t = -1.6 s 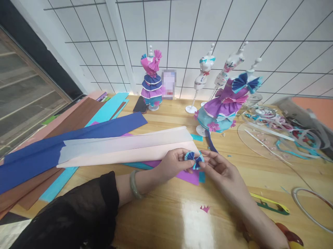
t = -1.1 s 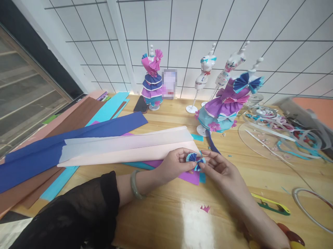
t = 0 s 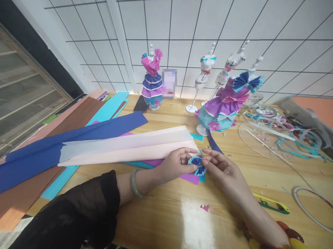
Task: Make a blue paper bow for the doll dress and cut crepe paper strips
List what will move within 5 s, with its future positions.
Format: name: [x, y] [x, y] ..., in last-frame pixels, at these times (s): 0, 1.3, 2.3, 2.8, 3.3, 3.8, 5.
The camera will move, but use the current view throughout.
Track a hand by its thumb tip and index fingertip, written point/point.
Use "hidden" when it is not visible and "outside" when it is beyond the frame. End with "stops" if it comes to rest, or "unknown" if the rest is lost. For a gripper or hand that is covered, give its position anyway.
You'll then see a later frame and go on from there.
blue pleated paper bow: [197, 165] [199, 161] [200, 160] [198, 157] [200, 158] [198, 161] [200, 162]
left hand: [201, 170]/[199, 155] [200, 165]/[193, 148] [198, 161]/[193, 149] [197, 159]/[191, 147] [200, 165]/[194, 150] [198, 162]/[193, 150] [201, 165]/[194, 149]

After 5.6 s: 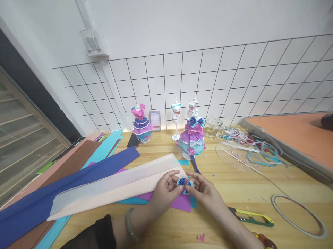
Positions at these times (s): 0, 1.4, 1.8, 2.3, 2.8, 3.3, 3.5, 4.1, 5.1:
blue pleated paper bow: [185, 185] [188, 180] [189, 184] [186, 187] [186, 187] [186, 188] [186, 188] [186, 189] [198, 172]
left hand: [185, 187]/[180, 174] [172, 153]/[169, 145] [200, 111]/[196, 106] [204, 111]/[201, 108] [200, 109]/[199, 106] [199, 105]/[197, 101] [200, 106]/[199, 102] [205, 108]/[205, 105] [204, 114]/[205, 109]
right hand: [185, 186]/[185, 175] [190, 179]/[189, 170] [190, 182]/[189, 172] [187, 185]/[186, 174] [189, 186]/[187, 174] [188, 187]/[187, 175] [188, 187]/[187, 176] [188, 188]/[186, 176] [201, 175]/[200, 164]

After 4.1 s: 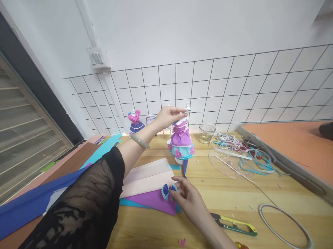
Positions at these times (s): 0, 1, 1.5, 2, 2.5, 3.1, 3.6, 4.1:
blue pleated paper bow: [169, 192] [180, 176] [188, 142] [183, 133] [182, 132] [182, 133] [183, 133] [182, 130]
mini mannequin in purple and teal dress: [181, 140] [181, 144] [181, 148] stops
left hand: [188, 116]/[189, 112] [187, 120]/[189, 117] [185, 123]/[190, 122] [184, 123]/[190, 121] [186, 124]/[191, 120] [185, 123]/[190, 119] [186, 123]/[191, 119] [184, 133]/[191, 117]
right hand: [170, 191]/[171, 180] [182, 178]/[184, 168] [191, 144]/[196, 135] [188, 133]/[193, 124] [186, 133]/[193, 124] [187, 133]/[193, 124] stops

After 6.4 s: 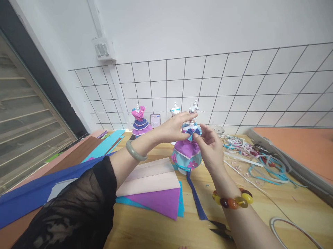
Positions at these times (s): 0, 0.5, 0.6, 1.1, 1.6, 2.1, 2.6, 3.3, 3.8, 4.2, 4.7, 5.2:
blue pleated paper bow: [193, 131] [193, 131] [193, 131] [193, 130] [193, 131] [192, 132] [192, 128] [187, 122] [176, 111] hidden hidden hidden
mini mannequin in purple and teal dress: [187, 149] [188, 149] [188, 149] [188, 148] [187, 148] [188, 148] [187, 145] [185, 141] [176, 131] [174, 132] [175, 134] [176, 134]
narrow dark blue crepe paper strip: [196, 198] [196, 198] [196, 198] [196, 198] [196, 198] [196, 198] [196, 198] [196, 198] [194, 180] [197, 184] [200, 187] [201, 189]
left hand: [189, 134]/[205, 115] [190, 133]/[205, 114] [190, 133]/[206, 114] [191, 131]/[205, 114] [192, 131]/[206, 114] [192, 123]/[200, 115] [191, 118]/[194, 117] [189, 112]/[188, 115] [173, 104]/[172, 106] [175, 109]/[174, 111] [180, 111]/[178, 112] [182, 111]/[180, 114]
right hand: [195, 135]/[200, 124] [196, 135]/[199, 124] [196, 135]/[200, 124] [196, 135]/[200, 124] [196, 134]/[202, 123] [200, 133]/[202, 124] [221, 127]/[221, 121] [217, 133]/[219, 125] [187, 161]/[189, 158] [187, 167]/[188, 164] [192, 174]/[189, 167] [191, 172]/[190, 165]

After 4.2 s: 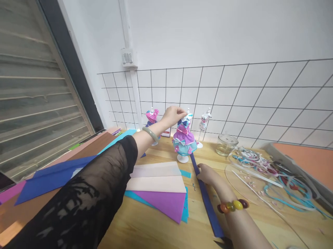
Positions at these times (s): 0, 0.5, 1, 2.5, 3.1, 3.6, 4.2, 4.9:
mini mannequin in purple and teal dress: [184, 137] [186, 139] [186, 139] [196, 161] stops
narrow dark blue crepe paper strip: [203, 192] [207, 196] [207, 199] [207, 220] stops
left hand: [187, 115]/[186, 116] [193, 117]/[191, 118] [194, 118]/[192, 120] [205, 130]/[209, 133] [205, 136]/[211, 133] [203, 144]/[212, 133] [198, 143]/[210, 133] [199, 143]/[210, 133]
right hand: [194, 174]/[196, 171] [199, 181]/[197, 174] [199, 179]/[197, 172] [204, 146]/[206, 136] [203, 145]/[210, 135] stops

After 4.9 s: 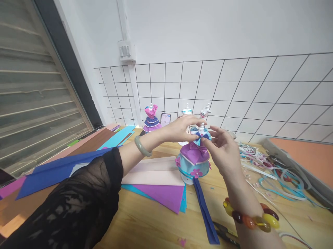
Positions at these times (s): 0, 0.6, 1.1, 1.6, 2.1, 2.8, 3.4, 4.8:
mini mannequin in purple and teal dress: [195, 155] [194, 155] [193, 154] [194, 153] [194, 154] [194, 154] [194, 154] [189, 150]
left hand: [197, 137]/[209, 127] [198, 135]/[206, 126] [198, 135]/[207, 126] [198, 134]/[207, 127] [199, 135]/[208, 127] [200, 131]/[208, 127] [199, 130]/[207, 127] [200, 124]/[197, 127]
right hand: [203, 138]/[209, 127] [202, 138]/[207, 125] [201, 138]/[209, 125] [202, 138]/[210, 124] [202, 138]/[209, 124] [201, 139]/[209, 124] [203, 139]/[208, 124] [201, 140]/[198, 136]

